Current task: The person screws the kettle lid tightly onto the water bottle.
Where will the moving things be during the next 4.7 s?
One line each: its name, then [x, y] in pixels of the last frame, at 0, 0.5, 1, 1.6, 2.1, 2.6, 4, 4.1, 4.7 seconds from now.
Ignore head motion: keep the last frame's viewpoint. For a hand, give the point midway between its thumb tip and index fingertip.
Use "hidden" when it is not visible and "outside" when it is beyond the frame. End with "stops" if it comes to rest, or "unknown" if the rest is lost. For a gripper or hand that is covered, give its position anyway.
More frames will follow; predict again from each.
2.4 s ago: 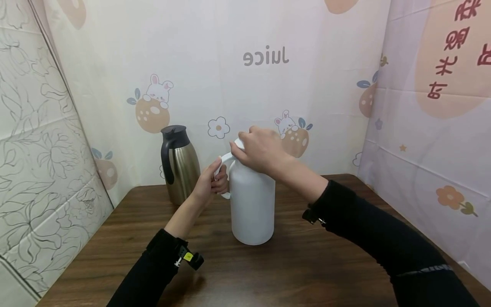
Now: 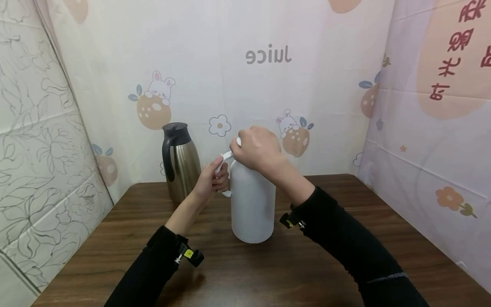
right hand: [248, 145] [247, 147] [245, 130] [244, 139] stops

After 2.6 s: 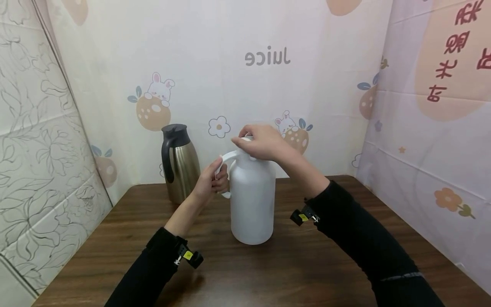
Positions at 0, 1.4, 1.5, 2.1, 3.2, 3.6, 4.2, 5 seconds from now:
right hand: [243, 140] [245, 141] [244, 141] [242, 139] [240, 147] stops

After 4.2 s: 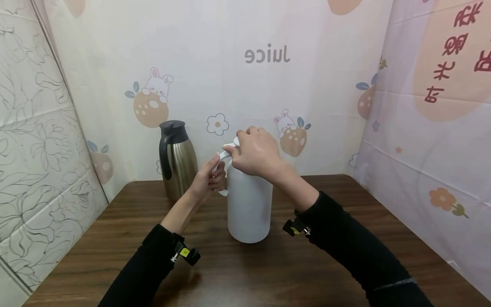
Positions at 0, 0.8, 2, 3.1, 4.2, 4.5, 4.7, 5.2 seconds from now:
white thermos kettle: [249, 198] [249, 199] [248, 195] [242, 186] [227, 175] [222, 170] [218, 167] [215, 164]
white kettle lid: [248, 142] [248, 143] [246, 141] [239, 136] [225, 128] [218, 125] [216, 124] [211, 122]
left hand: [223, 165] [222, 165] [225, 171] [248, 180] [233, 168] [228, 162] [226, 158] [222, 156]
right hand: [241, 147] [240, 147] [249, 145] [253, 139] [279, 155] [278, 161] [278, 164] [278, 165]

